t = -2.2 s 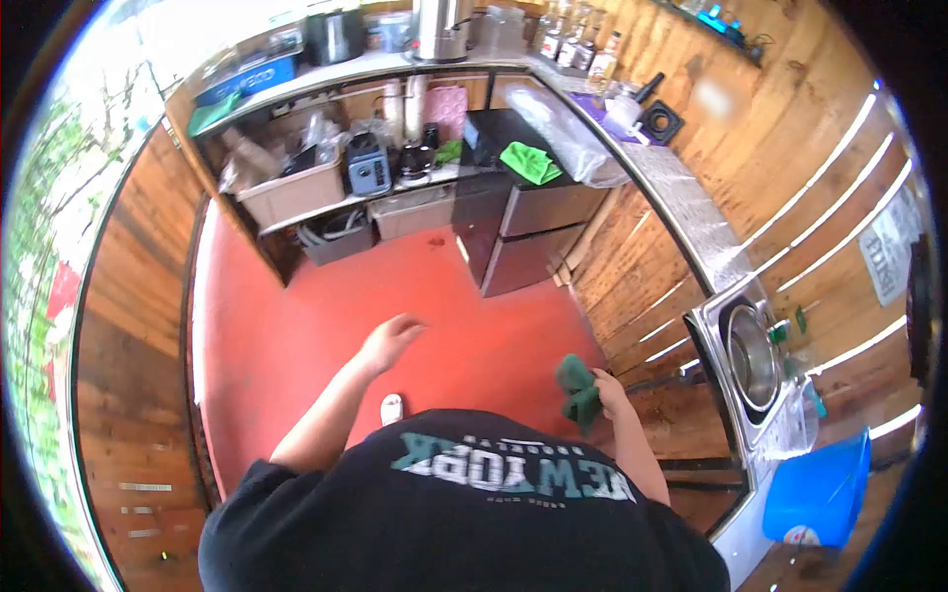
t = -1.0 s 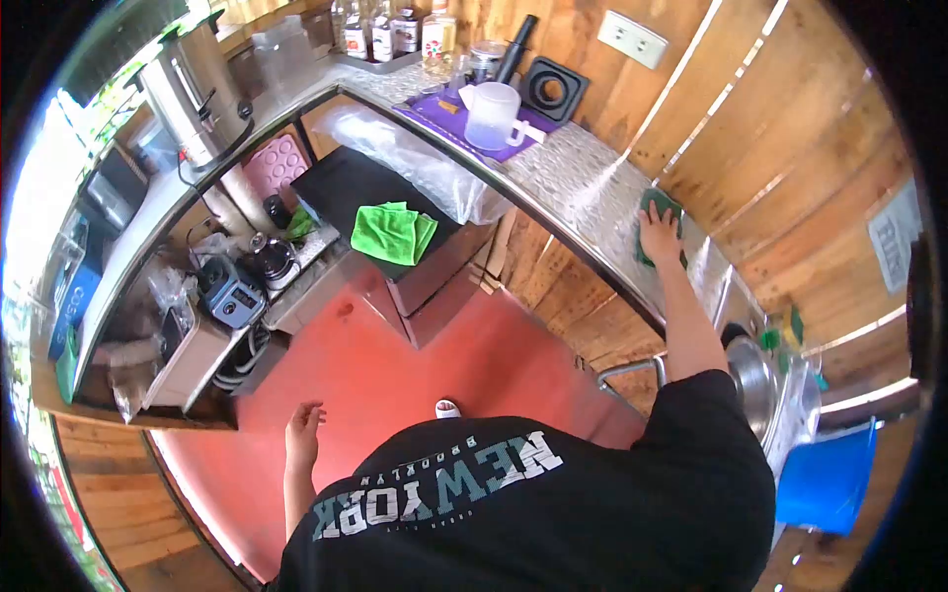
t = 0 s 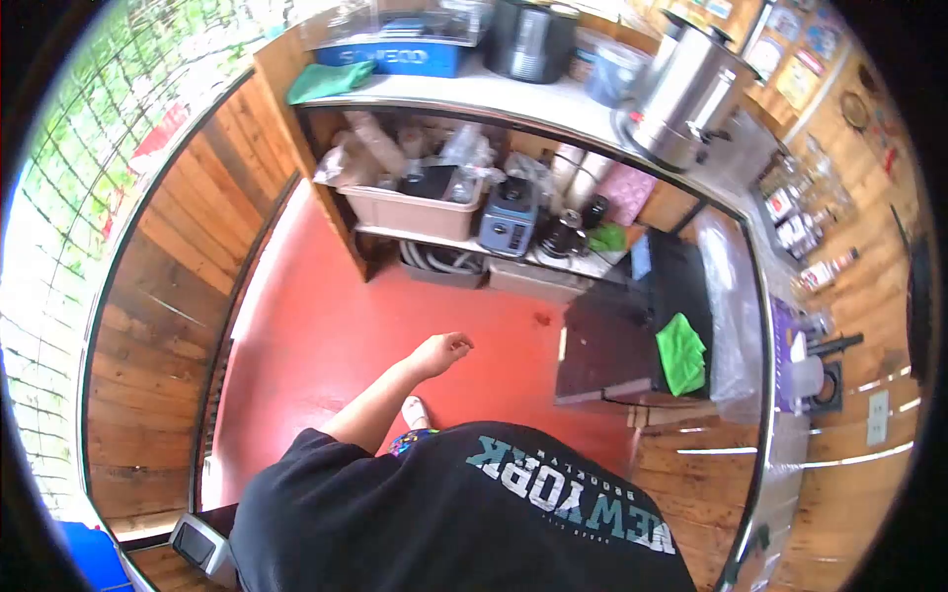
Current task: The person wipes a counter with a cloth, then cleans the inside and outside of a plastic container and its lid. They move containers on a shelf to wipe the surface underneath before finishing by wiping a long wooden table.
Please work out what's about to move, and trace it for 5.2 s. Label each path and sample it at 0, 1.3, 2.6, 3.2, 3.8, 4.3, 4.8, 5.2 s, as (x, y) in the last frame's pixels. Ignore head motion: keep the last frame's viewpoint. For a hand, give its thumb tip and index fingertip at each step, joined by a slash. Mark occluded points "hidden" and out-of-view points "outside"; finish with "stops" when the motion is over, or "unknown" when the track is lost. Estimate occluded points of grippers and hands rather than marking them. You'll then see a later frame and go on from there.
dark green cloth: hidden (246, 187) (309, 47) (411, 11) (510, 17) (553, 20) (594, 21) (572, 19)
left hand: (467, 351)/(469, 345) (169, 247)/(172, 245) (301, 41)/(303, 39) (406, 12)/(407, 8) (515, 11)/(516, 9) (563, 16)/(560, 14) (606, 13)/(609, 9) (652, 39)/(658, 42)
right hand: (754, 547)/(757, 537) (250, 165)/(235, 183) (329, 42)/(327, 44) (423, 4)/(424, 8) (517, 16)/(518, 21) (546, 20)/(560, 26) (587, 25)/(595, 31) (574, 17)/(564, 17)

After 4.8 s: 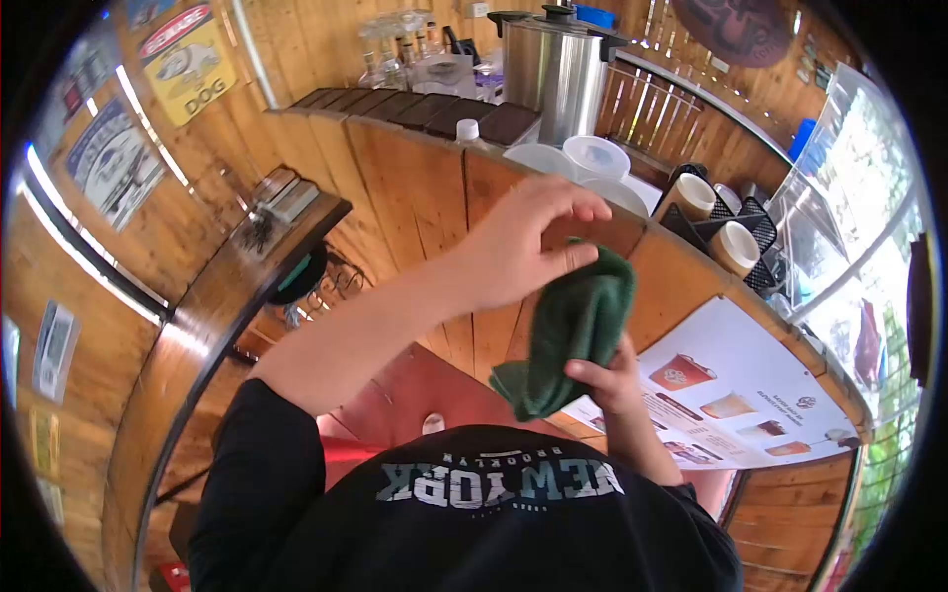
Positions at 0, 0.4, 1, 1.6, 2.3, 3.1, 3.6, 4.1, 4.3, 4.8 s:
dark green cloth: (575, 329) (662, 324) (663, 426) (687, 435) (548, 286) (365, 282) (397, 306) (422, 347) (377, 311) (464, 327)
clear lidded tub with dark contents: (595, 160) (595, 160) (605, 163) (612, 138) (419, 215) (384, 262) (375, 260) (386, 279) (387, 279) (400, 251)
left hand: (586, 250)/(599, 217) (548, 119)/(565, 101) (586, 185)/(632, 147) (606, 136)/(638, 96) (392, 243)/(321, 136) (380, 316)/(340, 220) (372, 310)/(327, 216) (369, 329)/(355, 235) (374, 333)/(356, 238) (382, 327)/(356, 197)
right hand: (567, 370)/(575, 310) (648, 347)/(688, 318) (641, 433)/(694, 432) (675, 448)/(718, 433) (532, 328)/(538, 285) (375, 307)/(351, 260) (405, 329)/(377, 284) (445, 326)/(426, 281) (396, 351)/(361, 310) (445, 340)/(445, 303)

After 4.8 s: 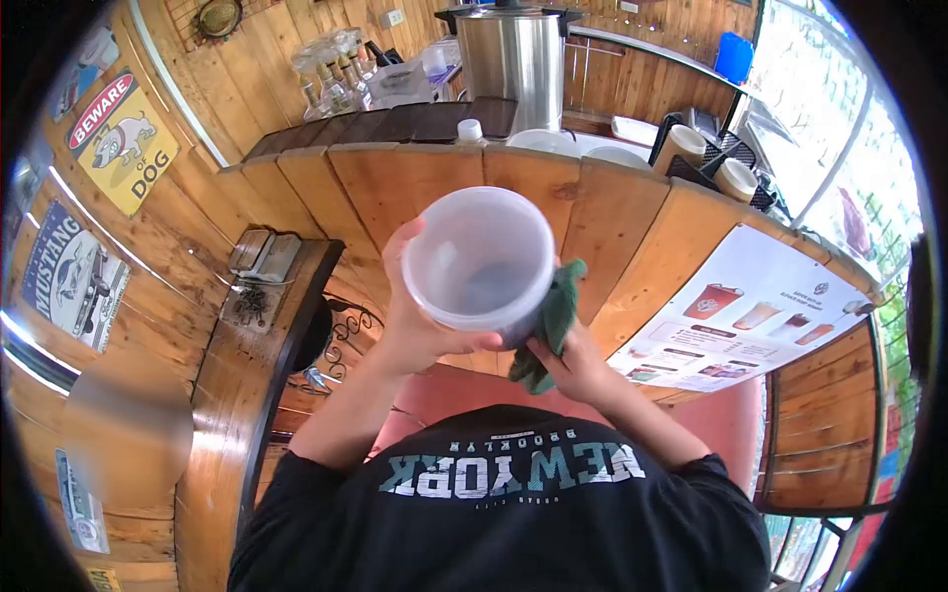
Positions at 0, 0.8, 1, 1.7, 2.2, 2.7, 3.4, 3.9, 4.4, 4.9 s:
dark green cloth: (551, 323) (749, 311) (747, 355) (758, 370) (754, 363) (763, 382) (728, 300) (543, 295) (414, 325) (231, 382)
clear lidded tub with dark contents: (481, 266) (685, 66) (628, 75) (597, 128) stops
clear lidded tub of rainbow sprinkles: (615, 157) (615, 157) (615, 157) (615, 157) (629, 174) (633, 156) (649, 55) (416, 260) (208, 393) (205, 397)
left hand: (498, 350)/(420, 220) (719, 68)/outside (635, 88)/(633, 22) (583, 152)/(598, 101) (592, 171)/(659, 168) (603, 168)/(655, 149) (639, 21)/outside (380, 301)/(395, 153) (207, 409)/(175, 352) (230, 406)/(169, 407)
right hand: (534, 342)/(526, 305) (727, 313)/(750, 281) (736, 352)/(753, 334) (759, 363)/(785, 358) (754, 356)/(778, 349) (759, 374)/(782, 362) (702, 321)/(720, 273) (521, 327)/(525, 257) (407, 333)/(390, 289) (190, 374)/(189, 350)

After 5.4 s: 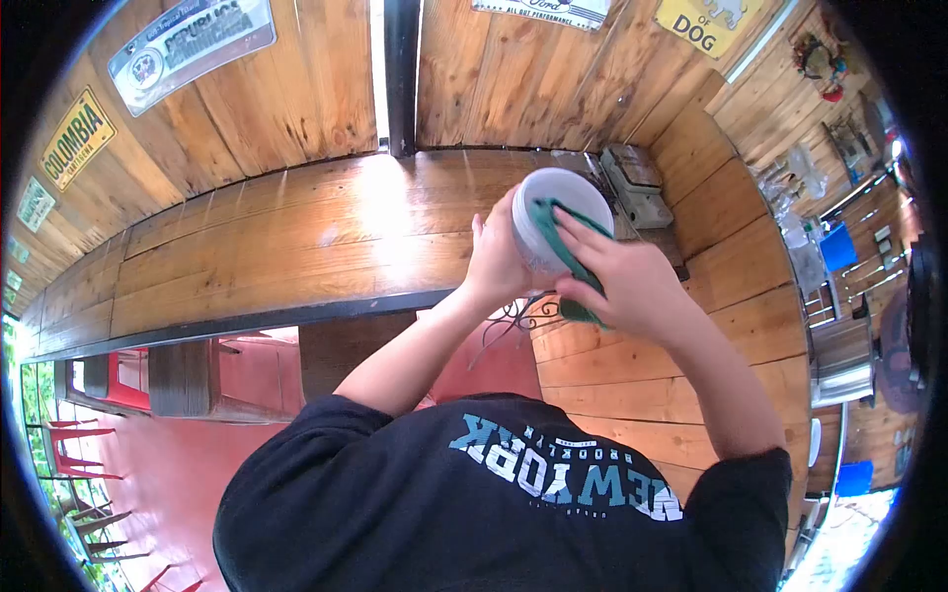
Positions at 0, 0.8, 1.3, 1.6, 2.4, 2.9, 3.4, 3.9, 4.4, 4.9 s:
dark green cloth: (570, 259) (620, 250) (634, 333) (616, 373) (641, 538) (656, 554) (665, 556) (664, 551) (663, 541) (663, 518)
clear lidded tub of rainbow sprinkles: (558, 225) (547, 213) (542, 220) (569, 233) (851, 391) (830, 510) (800, 499) (796, 486) stops
clear lidded candy tub with blue label: (800, 439) (800, 439) (800, 439) (800, 439) (800, 439) (800, 439) (800, 439) (800, 439) (800, 448) (883, 349)
left hand: (564, 278)/(517, 186) (560, 271)/(518, 183) (561, 265)/(516, 179) (564, 254)/(605, 159) (864, 411)/(899, 359) (833, 510)/(852, 504) (793, 499)/(817, 495) (812, 495)/(831, 466) (787, 447)/(807, 451) unknown
right hand: (562, 294)/(568, 227) (533, 219)/(564, 170) (583, 248)/(605, 209) (623, 381)/(636, 357) (637, 538)/(642, 534) (652, 560)/(662, 547) (659, 562)/(667, 551) (661, 553)/(667, 547) (657, 550)/(659, 544) (654, 535)/(659, 523)

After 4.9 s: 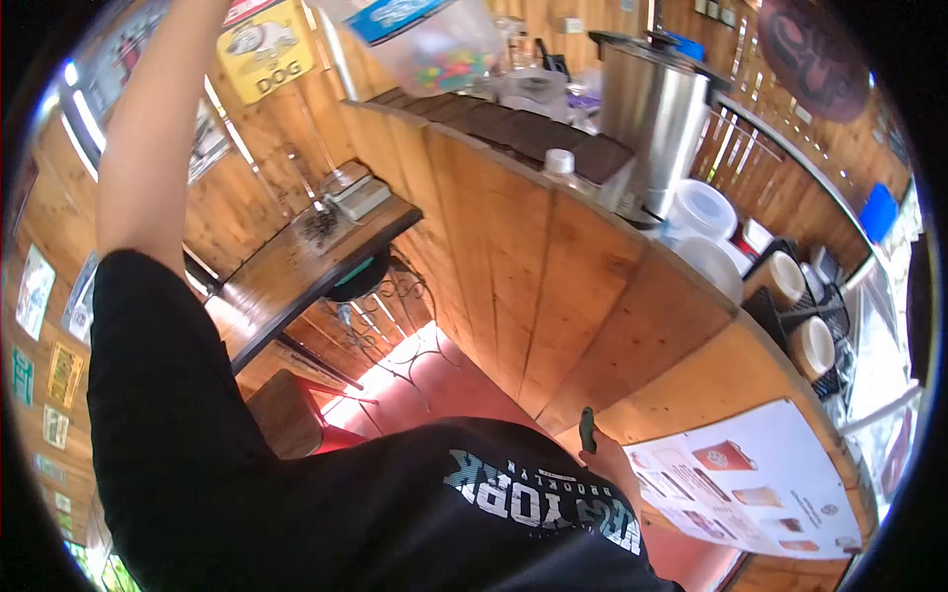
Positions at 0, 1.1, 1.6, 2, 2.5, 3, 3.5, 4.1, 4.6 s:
dark green cloth: (587, 431) (255, 276) (238, 276) (216, 273) (234, 268) (258, 278) (239, 292) (424, 343) (561, 428)
clear lidded candy tub with blue label: (422, 37) (236, 271) (240, 265) (242, 265) (245, 266) (246, 267) (255, 260) (310, 156) (679, 162)
left hand: (350, 6)/outside (247, 284)/(219, 254) (252, 283)/(223, 260) (253, 288)/(225, 262) (257, 286)/(229, 258) (255, 284)/(232, 260) (238, 272)/(223, 246) (284, 180)/(249, 110) (670, 175)/(690, 103)
right hand: (584, 456)/(590, 439) (218, 257)/(238, 232) (230, 284)/(235, 250) (216, 304)/(219, 265) (227, 291)/(233, 252) (232, 275)/(243, 237) (259, 311)/(233, 293) (435, 383)/(420, 342) (562, 454)/(567, 422)

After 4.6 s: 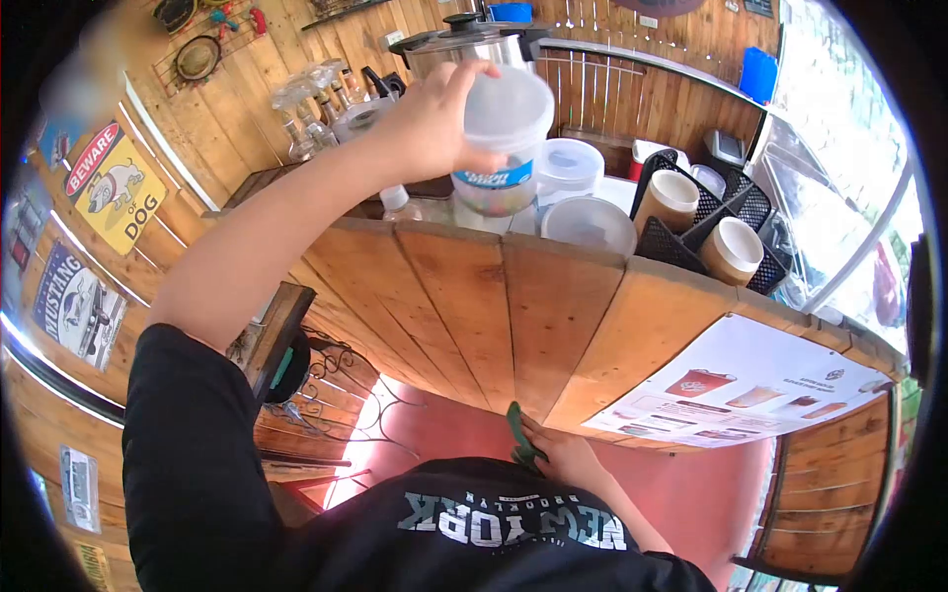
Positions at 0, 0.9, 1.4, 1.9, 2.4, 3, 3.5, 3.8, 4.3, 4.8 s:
dark green cloth: (520, 435) (550, 419) (561, 418) (556, 423) (548, 418) (499, 399) (432, 376) (420, 369) (426, 372) (374, 343)
clear lidded tub with dark contents: (569, 169) (569, 169) (569, 169) (567, 175) (547, 177) stops
clear lidded candy tub with blue label: (501, 141) (511, 209) (509, 212) (496, 218) stops
left hand: (496, 160)/(488, 75) (475, 234)/(539, 182) (476, 240)/(531, 200) (593, 198)/(606, 164) (587, 188)/(594, 157) (227, 184)/(227, 174) (232, 214)/(237, 191) stops
right hand: (533, 457)/(522, 427) (563, 443)/(551, 415) (575, 444)/(563, 417) (567, 447)/(557, 418) (562, 444)/(544, 408) (514, 425)/(498, 386) (436, 399)/(432, 363) (424, 394)/(420, 359) (428, 396)/(426, 360) (378, 354)/(377, 336)

